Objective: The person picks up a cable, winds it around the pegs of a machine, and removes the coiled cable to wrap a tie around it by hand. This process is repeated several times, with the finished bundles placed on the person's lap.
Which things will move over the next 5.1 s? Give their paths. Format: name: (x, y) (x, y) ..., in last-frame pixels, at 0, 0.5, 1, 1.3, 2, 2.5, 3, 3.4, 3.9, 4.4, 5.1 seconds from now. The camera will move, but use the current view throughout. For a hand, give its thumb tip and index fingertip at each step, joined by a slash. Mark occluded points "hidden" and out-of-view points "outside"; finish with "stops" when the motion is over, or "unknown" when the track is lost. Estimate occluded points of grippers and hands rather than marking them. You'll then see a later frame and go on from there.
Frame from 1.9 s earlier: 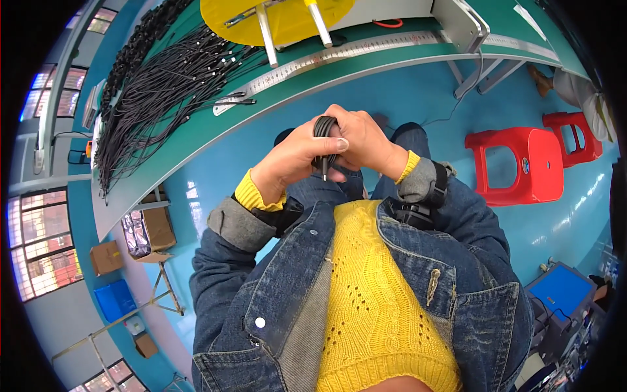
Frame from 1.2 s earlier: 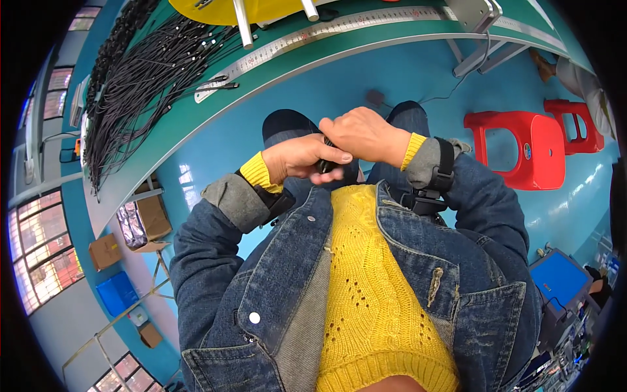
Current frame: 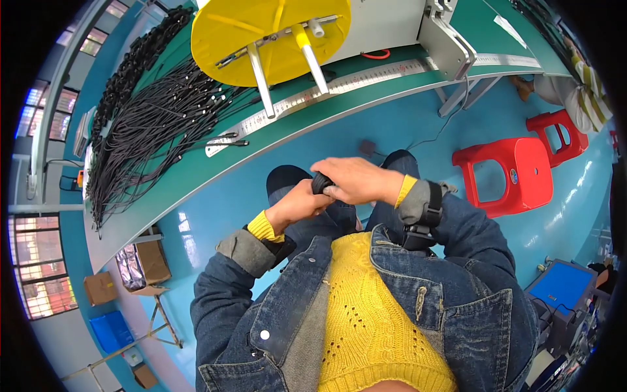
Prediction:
black cable: (321, 183) (305, 159) (291, 129) (299, 146) (328, 172) (331, 176) (327, 191) hidden hidden hidden hidden
black cable: hidden hidden hidden hidden hidden hidden hidden hidden hidden (179, 155) (162, 172)
small black tie band: hidden hidden (322, 127) (337, 177) (336, 190) hidden hidden hidden hidden hidden hidden
left hand: (335, 200)/(330, 204) (327, 165)/(325, 169) (318, 131)/(313, 125) (321, 153)/(317, 146) (347, 187)/(343, 164) (350, 199)/(344, 184) (325, 173)/(345, 186) (353, 200)/(345, 201) (124, 127)/(129, 120) (177, 158)/(175, 155) (176, 186)/(175, 180)
right hand: (329, 185)/(325, 172) (328, 78)/(331, 75) (327, 126)/(326, 133) (341, 184)/(330, 187) (337, 186)/(331, 163) (352, 142)/(342, 151) (308, 165)/(335, 171) (321, 183)/(334, 178) (327, 194)/(340, 206) (341, 203)/(348, 207) (335, 199)/(339, 202)

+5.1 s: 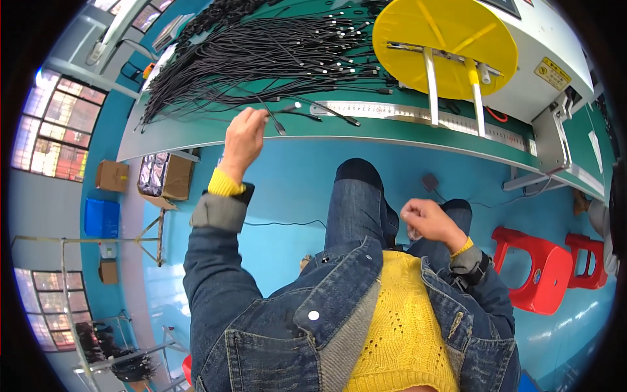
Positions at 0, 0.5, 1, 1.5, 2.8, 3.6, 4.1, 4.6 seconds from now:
black cable: (259, 102) (359, 168) (439, 65) (426, 58) (455, 94) (457, 87) (461, 105) (423, 188)
left hand: (265, 122)/(268, 116) (434, 194)/(447, 188) (429, 69)/(428, 63) (412, 65)/(411, 62) (430, 106)/(434, 78) (456, 103)/(446, 58) (455, 115)/(449, 96) (428, 173)/(421, 176)
right hand: (404, 215)/(404, 220) (468, 188)/(476, 168) (471, 87)/(477, 86) (474, 144)/(477, 147) (455, 190)/(456, 193) (449, 116)/(486, 74) (452, 113)/(470, 104) (436, 179)/(442, 171)

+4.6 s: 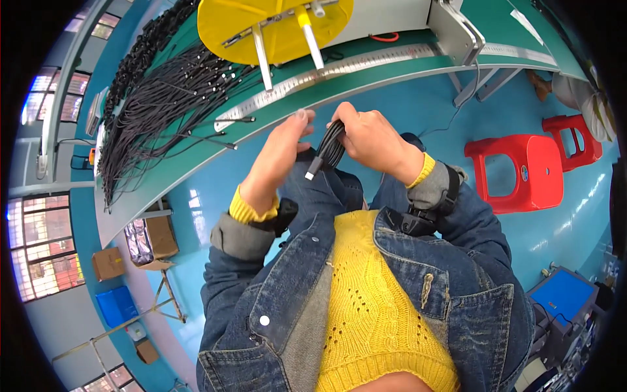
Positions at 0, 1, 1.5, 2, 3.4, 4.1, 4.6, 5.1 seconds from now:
black cable: (330, 147) (335, 172) (337, 168) (336, 176) (300, 115) (293, 75) (275, 89) (295, 121)
small black tie band: hidden hidden hidden hidden (329, 71) (357, 50) (342, 76) (324, 153)
left hand: (321, 131)/(324, 137) (352, 144)/(352, 170) (351, 172)/(341, 185) (350, 186)/(350, 193) (321, 117)/(320, 124) (308, 81)/(307, 85) (290, 89)/(290, 92) (314, 128)/(314, 128)
right hand: (339, 132)/(340, 122) (341, 152)/(346, 142) (338, 169)/(337, 164) (341, 171)/(340, 164) (333, 67)/(333, 65) (357, 50)/(354, 52) (347, 72)/(343, 76) (340, 165)/(331, 171)

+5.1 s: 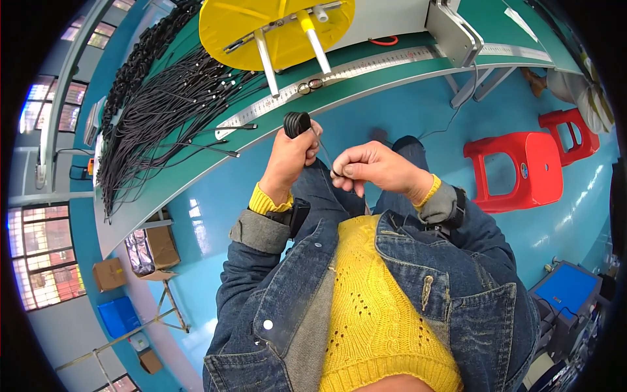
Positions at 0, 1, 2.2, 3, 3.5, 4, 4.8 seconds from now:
black cable: (297, 125) (332, 152) (306, 161) hidden hidden hidden hidden
black cable: hidden hidden hidden (195, 149) (233, 155) (404, 187) (272, 34)
small black tie band: (327, 157) (345, 146) hidden hidden hidden hidden hidden
left hand: (316, 132)/(316, 133) (350, 176)/(347, 162) (308, 150)/(326, 164) (189, 150)/(190, 139) (221, 163)/(221, 158) (379, 205)/(396, 203) unknown
right hand: (345, 168)/(336, 175) (340, 134)/(342, 122) (340, 122)/(349, 151) (364, 175)/(373, 180) (309, 154)/(302, 138) (395, 101)/(379, 86) (326, 34)/(330, 28)

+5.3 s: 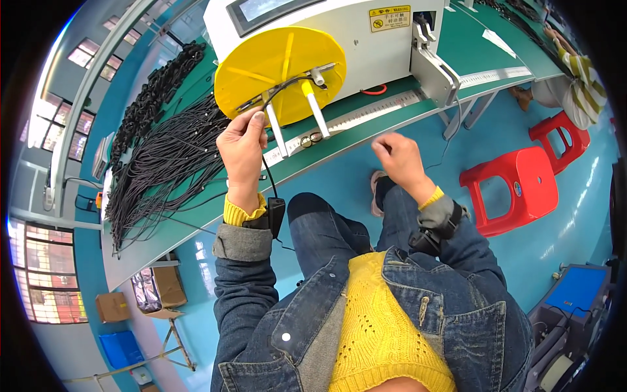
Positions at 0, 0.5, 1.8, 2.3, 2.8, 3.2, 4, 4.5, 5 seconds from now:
black cable: (271, 95) (287, 107) (298, 110) (308, 114) (337, 185) (331, 204) (333, 226) (321, 225) (297, 199)
left hand: (259, 115)/(262, 109) (264, 132)/(259, 115) (289, 128)/(269, 94) (302, 125)/(292, 107) (337, 199)/(325, 187) (347, 195)/(352, 201) (350, 224)/(346, 232) (338, 233)/(335, 232) (307, 196)/(312, 197)
right hand: (375, 144)/(376, 143) (376, 175)/(377, 175) (305, 130)/(319, 78) (308, 125)/(317, 101) (340, 182)/(338, 164) (336, 197)/(338, 186) (341, 209)/(339, 201) (325, 217)/(324, 210) (319, 139)/(317, 132)

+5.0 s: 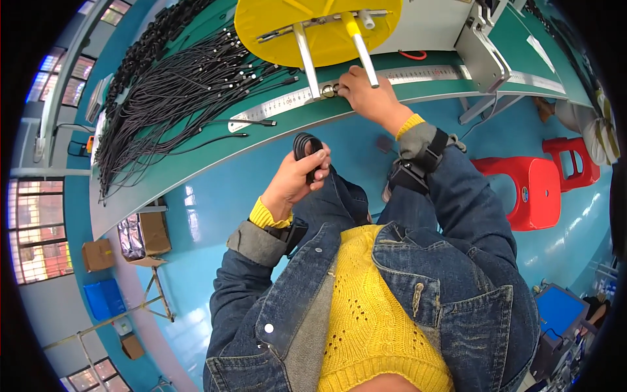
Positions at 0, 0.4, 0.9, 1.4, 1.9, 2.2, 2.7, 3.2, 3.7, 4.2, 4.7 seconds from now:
black cable: (308, 154) (317, 127) (293, 81) (304, 120) (339, 149) (351, 154) (344, 164) (357, 153) (350, 169) (353, 179) (359, 178)
small black tie band: (336, 89) (333, 116) (343, 92) (334, 125) (382, 144) (369, 170) hidden hidden hidden hidden hidden
left hand: (321, 152)/(325, 154) (333, 126)/(335, 131) (314, 85)/(315, 93) (324, 123)/(326, 128) (357, 160)/(353, 159) (366, 168)/(361, 166) (350, 176)/(360, 166) (348, 164)/(353, 158) (360, 180)/(363, 182) (357, 166)/(368, 181) (365, 195)/(364, 197)
right hand: (342, 92)/(340, 84) (338, 118)/(340, 126) (348, 88)/(348, 98) (337, 129)/(335, 138) (380, 148)/(364, 135) (362, 158)/(347, 122) (363, 159)/(360, 144) (372, 145)/(376, 140) (355, 164)/(361, 155) (364, 164)/(367, 156) (362, 182)/(362, 169)

